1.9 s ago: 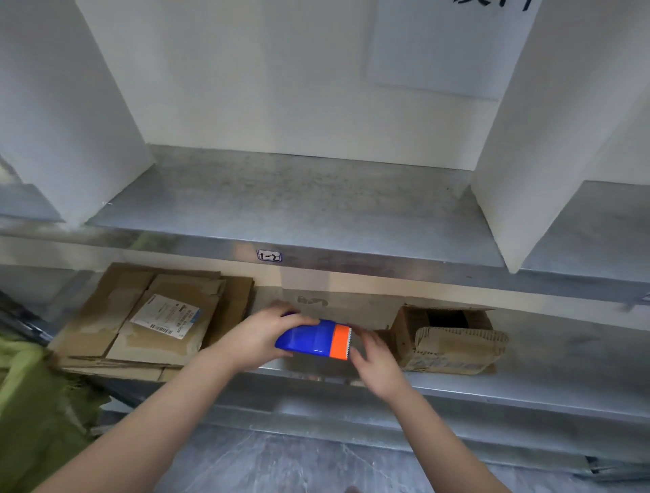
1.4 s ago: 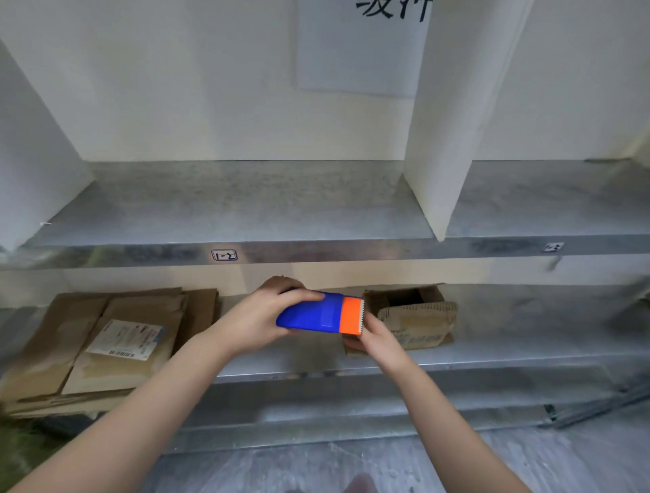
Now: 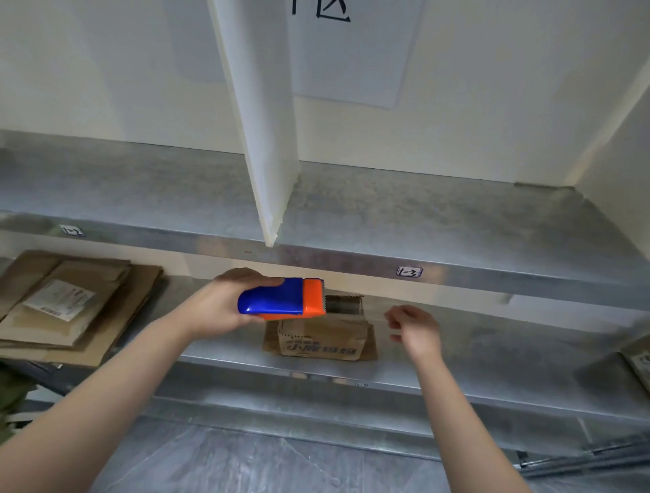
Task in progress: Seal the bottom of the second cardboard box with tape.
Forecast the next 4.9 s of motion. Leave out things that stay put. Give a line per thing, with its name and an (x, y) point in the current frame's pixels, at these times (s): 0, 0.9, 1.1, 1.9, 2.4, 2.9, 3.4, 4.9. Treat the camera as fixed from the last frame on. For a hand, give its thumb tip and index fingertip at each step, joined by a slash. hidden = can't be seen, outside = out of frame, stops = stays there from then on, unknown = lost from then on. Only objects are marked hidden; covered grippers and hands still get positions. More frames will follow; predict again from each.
blue and orange tape dispenser: (281, 298) (290, 287) (287, 291) (288, 297) (290, 298) (287, 297) (232, 289) (242, 309)
small brown cardboard box: (322, 330) (322, 330) (322, 330) (324, 327) (324, 323) (321, 322) (319, 319) (316, 317)
left hand: (268, 320)/(279, 280) (280, 297)/(283, 285) (280, 302)/(286, 286) (282, 303)/(284, 293) (283, 308)/(293, 287) (279, 310)/(290, 282) (222, 306)/(238, 277) (243, 321)/(251, 290)
right hand: (393, 311)/(385, 317) (385, 313)/(377, 315) (383, 313)/(375, 315) (370, 321)/(362, 324) (348, 336)/(358, 313) (336, 327)/(353, 298) (339, 326)/(353, 299) (334, 324)/(350, 297)

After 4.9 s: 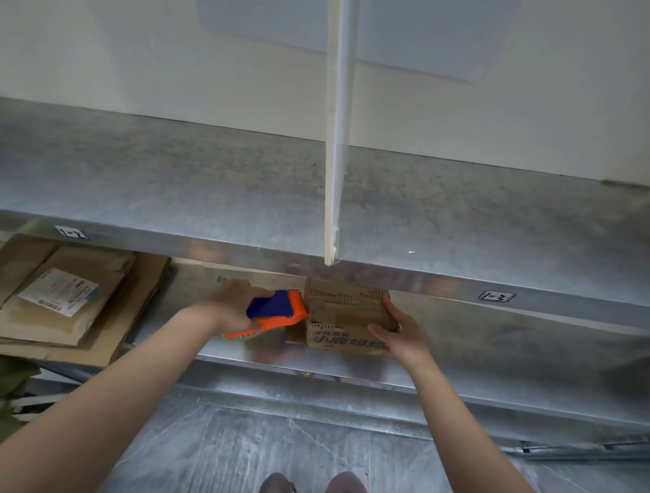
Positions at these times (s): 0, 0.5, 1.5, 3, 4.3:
blue and orange tape dispenser: (268, 311) (268, 309) (257, 338) (231, 322) (231, 322)
small brown cardboard box: (346, 318) (347, 317) (339, 324) (339, 321) (341, 330)
left hand: (267, 322)/(274, 287) (266, 325)/(272, 292) (257, 347)/(259, 311) (326, 341)/(327, 311) (316, 326)/(318, 292)
right hand: (366, 326)/(382, 296) (368, 327)/(382, 296) (363, 335)/(377, 304) (363, 335)/(364, 307) (370, 341)/(373, 303)

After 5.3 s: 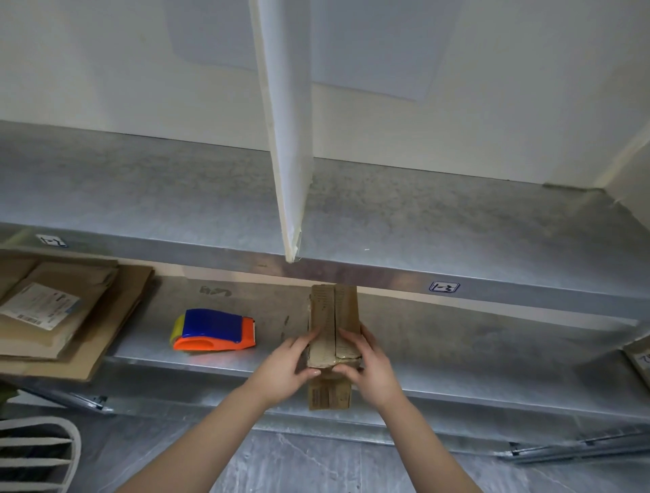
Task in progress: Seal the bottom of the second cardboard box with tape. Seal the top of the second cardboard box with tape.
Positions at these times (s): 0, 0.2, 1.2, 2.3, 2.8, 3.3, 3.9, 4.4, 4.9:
blue and orange tape dispenser: (213, 330) (213, 330) (217, 329) (205, 335) (208, 346) (206, 344) (195, 326) (239, 318) (327, 339)
left hand: (319, 369)/(319, 324) (313, 367)/(314, 319) (215, 348)/(225, 308) (204, 352)/(214, 320) (195, 354)/(220, 324) (195, 359)/(219, 322) (179, 329)/(203, 301) (213, 315)/(244, 290) (308, 357)/(328, 312)
right hand: (331, 363)/(339, 329) (341, 363)/(351, 329) (254, 349)/(268, 329) (259, 351)/(269, 330) (262, 340)/(268, 317) (259, 346)/(267, 319) (254, 329)/(254, 307) (290, 330)/(285, 319) (356, 351)/(351, 341)

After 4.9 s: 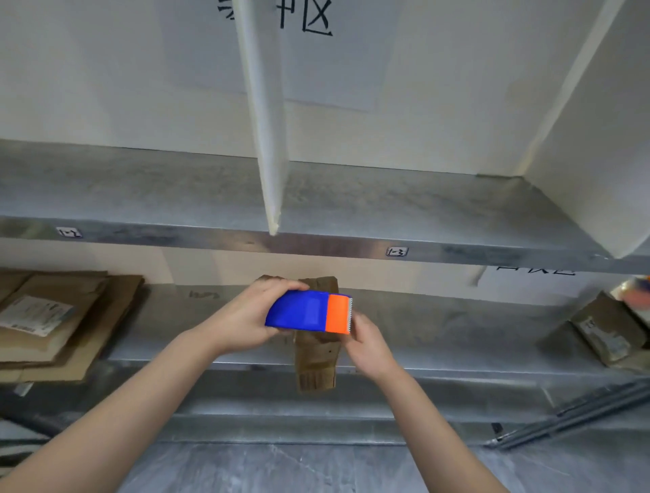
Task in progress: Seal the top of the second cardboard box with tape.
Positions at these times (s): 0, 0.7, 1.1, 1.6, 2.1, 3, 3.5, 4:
blue and orange tape dispenser: (308, 311) (300, 333) (300, 325) (307, 304) (307, 305) (286, 326) (280, 330) (287, 323)
left hand: (292, 328)/(307, 287) (299, 318)/(295, 313) (304, 310)/(301, 317) (303, 297)/(293, 284) (306, 298)/(293, 281) (283, 320)/(276, 301) (276, 312)/(274, 308) (285, 307)/(278, 293)
right hand: (334, 324)/(330, 318) (353, 335)/(348, 318) (346, 335)/(343, 317) (315, 361)/(329, 340) (313, 345)/(322, 338) (347, 335)/(352, 338) (341, 329)/(341, 326) (340, 347)/(330, 333)

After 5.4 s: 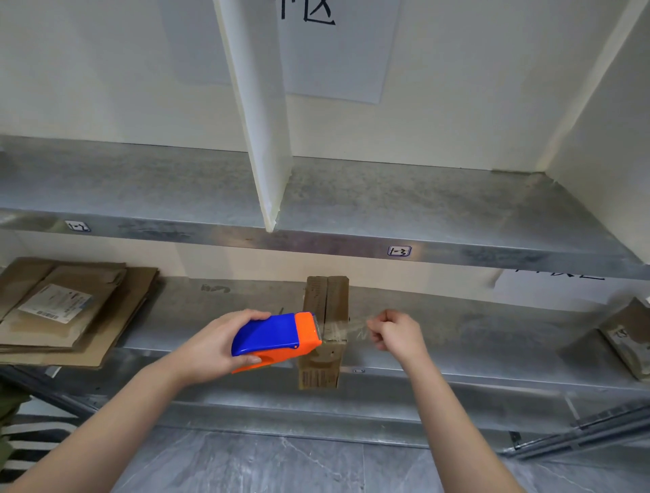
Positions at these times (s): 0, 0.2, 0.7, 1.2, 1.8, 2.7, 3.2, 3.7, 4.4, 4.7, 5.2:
blue and orange tape dispenser: (274, 340) (271, 338) (272, 326) (275, 330) (268, 341) (271, 342) (264, 333) (248, 333) (259, 332) (240, 332) (239, 344)
left hand: (263, 359)/(271, 317) (258, 359)/(269, 315) (260, 346)/(264, 301) (268, 346)/(268, 309) (262, 352)/(263, 317) (258, 365)/(264, 321) (247, 355)/(262, 314) (232, 350)/(246, 313) (248, 343)/(261, 307) (231, 353)/(242, 311) (225, 364)/(239, 327)
right hand: (371, 322)/(373, 329) (367, 319)/(369, 321) (358, 308)/(359, 307) (373, 319)/(374, 320) (359, 313)/(359, 313) (368, 308)/(368, 309) (363, 330)/(364, 332) (362, 339)/(364, 342) (327, 336)/(331, 311) (317, 340)/(327, 309) (323, 338)/(332, 312)

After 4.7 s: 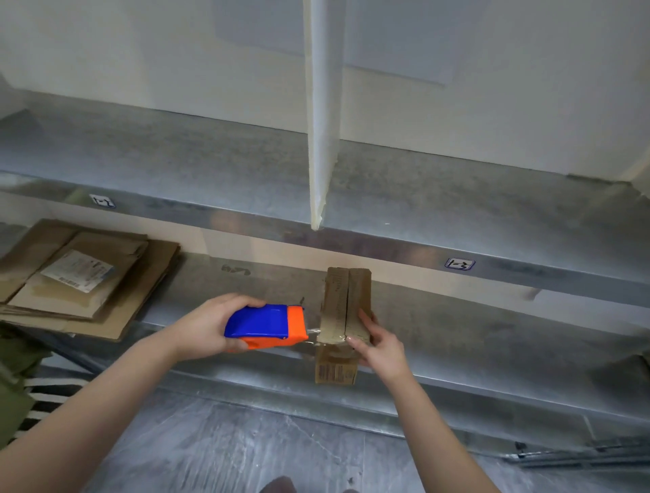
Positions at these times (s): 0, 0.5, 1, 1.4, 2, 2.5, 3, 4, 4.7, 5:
blue and orange tape dispenser: (265, 325) (262, 337) (257, 326) (255, 325) (287, 333) (277, 322) (266, 318) stops
left hand: (253, 346)/(268, 303) (246, 355)/(263, 318) (240, 341)/(260, 303) (247, 337)/(263, 302) (281, 340)/(295, 312) (267, 327)/(284, 304) (315, 337)/(320, 305) (331, 344)/(320, 310) (312, 356)/(339, 319) (337, 349)/(345, 316)
right hand: (342, 339)/(355, 307) (348, 337)/(358, 309) (346, 335)/(358, 308) (347, 334)/(358, 308) (344, 335)/(356, 308) (346, 335)/(358, 309) (345, 335)/(357, 310) (352, 352)/(354, 333) (367, 351)/(359, 334) (362, 340)/(362, 325)

